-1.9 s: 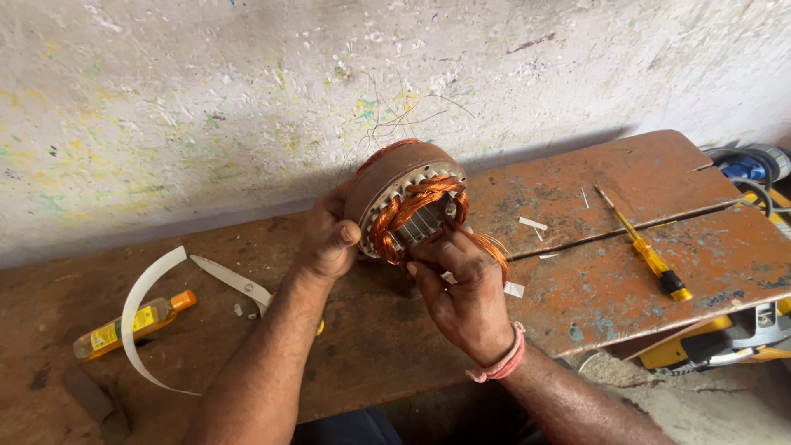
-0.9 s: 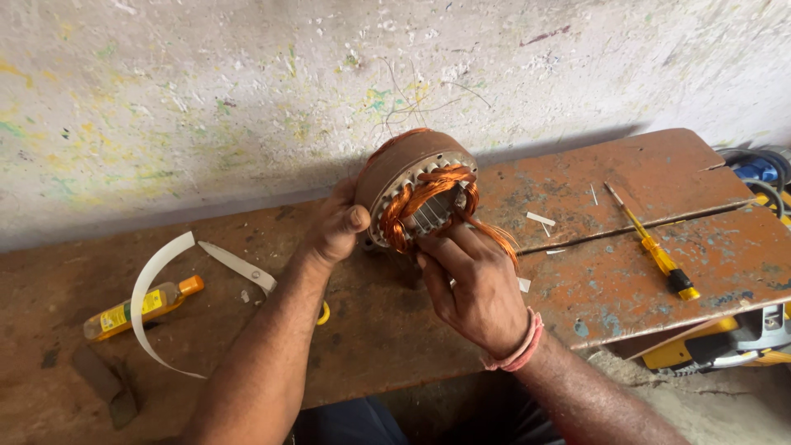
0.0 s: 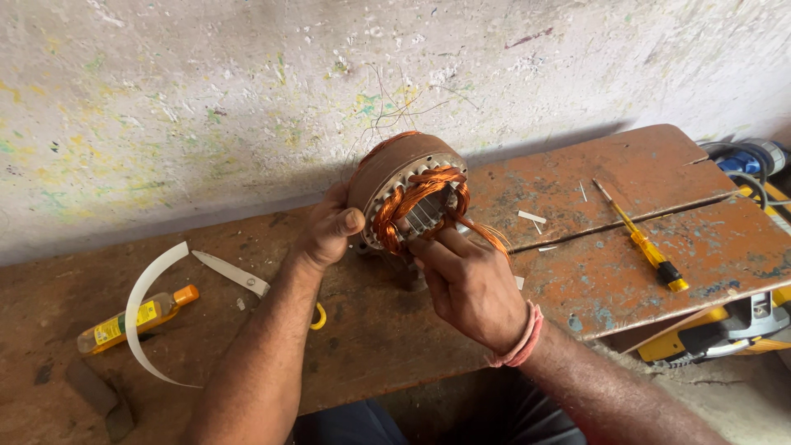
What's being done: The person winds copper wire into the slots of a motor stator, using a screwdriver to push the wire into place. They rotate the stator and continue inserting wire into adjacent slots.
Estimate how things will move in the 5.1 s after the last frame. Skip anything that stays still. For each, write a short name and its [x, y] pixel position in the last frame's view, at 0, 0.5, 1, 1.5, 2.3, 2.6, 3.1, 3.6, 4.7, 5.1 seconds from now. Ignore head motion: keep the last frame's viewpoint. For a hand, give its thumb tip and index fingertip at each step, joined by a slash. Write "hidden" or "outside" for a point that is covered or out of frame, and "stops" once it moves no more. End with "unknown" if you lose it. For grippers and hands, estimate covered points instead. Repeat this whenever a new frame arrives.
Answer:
copper wire coil: [486, 235] [485, 238] [486, 238] [480, 239] [475, 235] [476, 235] [472, 232] [471, 233] [473, 235] [441, 263]
left hand: [358, 220]/[394, 183] [353, 224]/[384, 173] [356, 218]/[390, 183] [368, 182]/[380, 179] [358, 194]/[369, 188] [361, 193]/[372, 189] [356, 195]/[376, 189] [365, 193]/[375, 191] [372, 198]/[368, 166] [414, 274]/[413, 230]
right hand: [427, 262]/[410, 242] [431, 262]/[409, 243] [417, 267]/[406, 235] [414, 261]/[402, 238] [423, 252]/[404, 232] [425, 252]/[406, 234] [422, 256]/[404, 238] [414, 262]/[403, 241] [419, 268]/[400, 232] [456, 243]/[443, 223]

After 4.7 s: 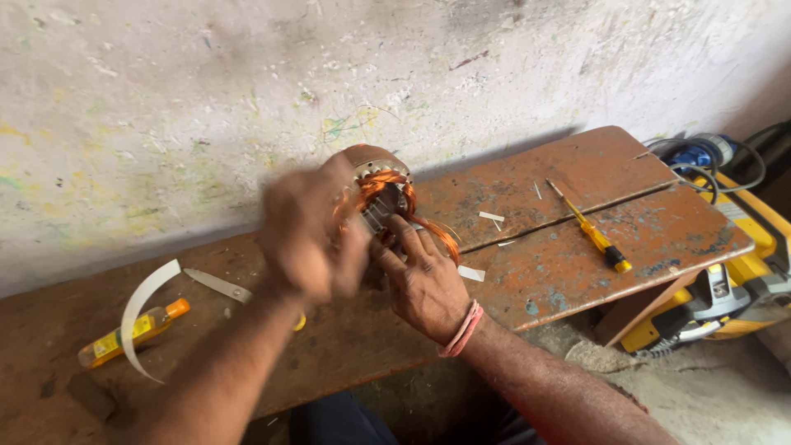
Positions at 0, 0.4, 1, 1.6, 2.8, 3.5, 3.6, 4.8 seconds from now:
copper wire coil: [440, 237] [410, 264] [414, 263] [416, 266] hidden [455, 241] [451, 238] [442, 240]
left hand: [337, 206]/[329, 177] [389, 277]/[383, 236] [392, 267]/[379, 231] [387, 257]/[385, 236] [306, 204]/[315, 161] [308, 221]/[340, 180] [309, 223]/[339, 181] [300, 220]/[338, 185]
right hand: [393, 271]/[373, 239] [421, 243]/[407, 226] [404, 244]/[398, 232] [407, 247]/[399, 232] [384, 245]/[380, 239] [385, 241]/[381, 239] [385, 244]/[381, 240] [370, 258]/[373, 246]

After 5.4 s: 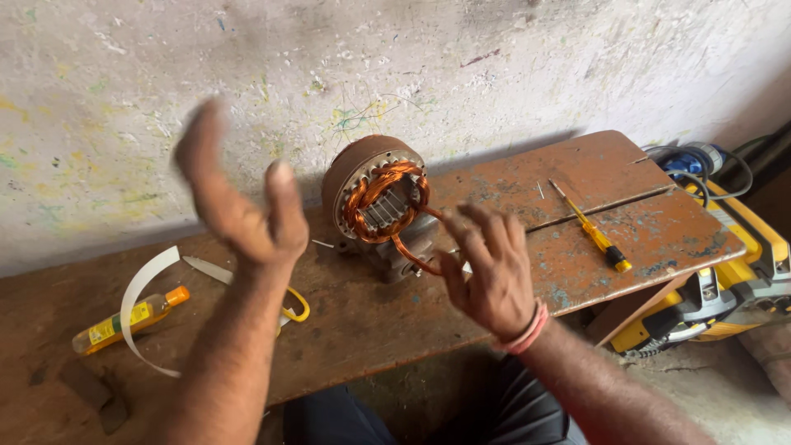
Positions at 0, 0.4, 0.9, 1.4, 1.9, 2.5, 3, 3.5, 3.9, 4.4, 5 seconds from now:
copper wire coil: [423, 242] [414, 247] [420, 249] [422, 249] [421, 248] [418, 252] [421, 258] [432, 259] [439, 259] stops
left hand: [281, 162]/[239, 124] [367, 169]/[376, 159] [409, 194]/[423, 179] [412, 204]/[424, 185] [410, 198]/[422, 178] [398, 173]/[416, 166] [390, 169]/[408, 156] [391, 205]/[410, 163] [405, 187]/[417, 162] [409, 171]/[423, 160] [403, 191]/[417, 155]
right hand: [433, 252]/[443, 213] [418, 226]/[418, 200] [428, 221]/[423, 210] [433, 225]/[424, 216] [441, 223]/[426, 207] [441, 225]/[427, 211] [441, 230]/[426, 214] [444, 227]/[435, 214] [465, 238]/[427, 208] [458, 236]/[434, 194] [448, 229]/[441, 210]

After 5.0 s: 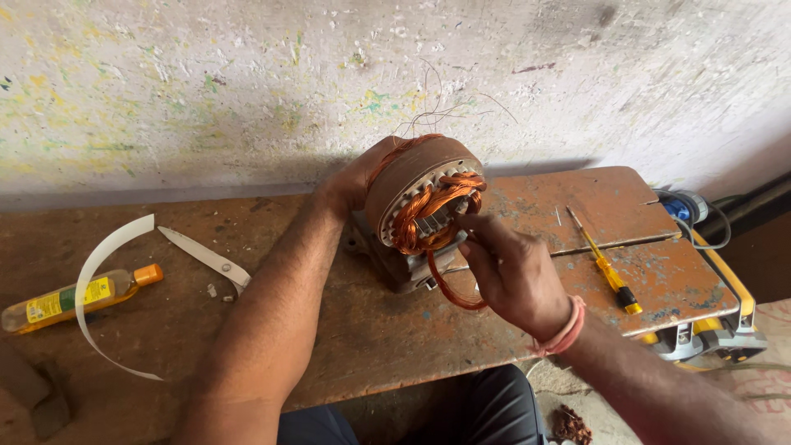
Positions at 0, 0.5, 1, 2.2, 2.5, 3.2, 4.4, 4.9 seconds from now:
copper wire coil: [450, 269] [448, 272] [449, 267] [449, 266] [451, 267] [459, 257] [470, 265] [467, 267]
left hand: [415, 191]/[434, 155] [420, 193]/[442, 152] [429, 168]/[445, 161] [418, 169]/[438, 149] [417, 184]/[435, 142] [449, 185]/[466, 155] [406, 181]/[416, 175] [367, 140]/[371, 138]
right hand: [466, 242]/[462, 221] [472, 231]/[459, 219] [487, 250]/[454, 213] [480, 241]/[457, 201] [495, 254]/[469, 219] [493, 305]/[475, 285] [458, 329]/[462, 303] [467, 325]/[475, 301]

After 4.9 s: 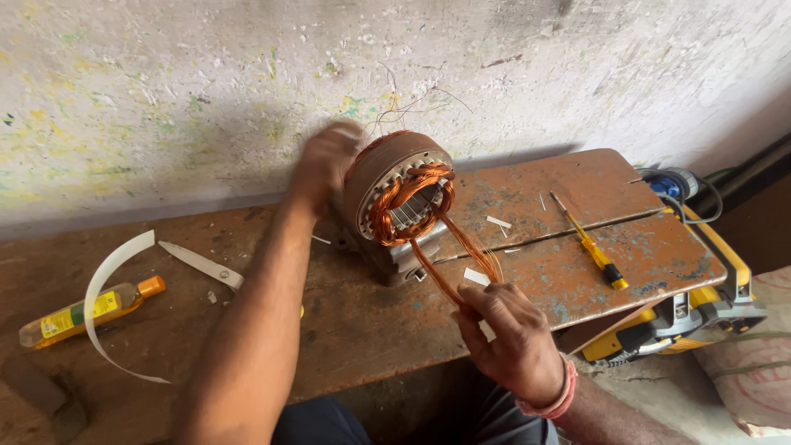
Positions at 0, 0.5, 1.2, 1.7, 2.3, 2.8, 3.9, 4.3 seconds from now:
copper wire coil: [455, 257] [445, 254] [429, 258] [445, 279] [411, 199] [407, 196] [407, 198] [398, 211]
left hand: [352, 144]/[356, 142] [465, 311]/[463, 262] [475, 275]/[468, 256] [441, 283]/[440, 269] [396, 215]/[396, 199] [395, 219]/[389, 196] [393, 221]/[382, 197] [305, 160]/[303, 147]
right hand: [460, 313]/[464, 289] [467, 300]/[476, 284] [442, 314]/[440, 291] [428, 272]/[412, 259] [426, 215]/[441, 209] [427, 212]/[428, 205] [424, 210]/[423, 201] [428, 211]/[423, 197]

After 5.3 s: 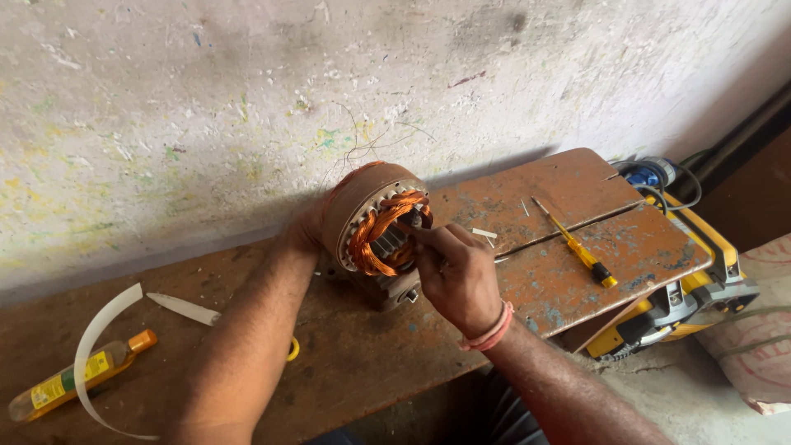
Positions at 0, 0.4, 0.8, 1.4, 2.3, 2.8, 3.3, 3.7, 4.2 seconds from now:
left hand: [367, 180]/[379, 169] [370, 184]/[383, 174] [381, 181]/[393, 171] [379, 176]/[393, 165] [386, 170]/[402, 159] [387, 168]/[404, 158] [390, 166]/[407, 156] stops
right hand: [422, 244]/[415, 233] [432, 265]/[415, 241] [441, 270]/[432, 261] [436, 267]/[425, 253] [426, 255]/[421, 252] [394, 296]/[388, 228] [420, 267]/[419, 219] [408, 307]/[428, 252] [424, 278]/[410, 242]

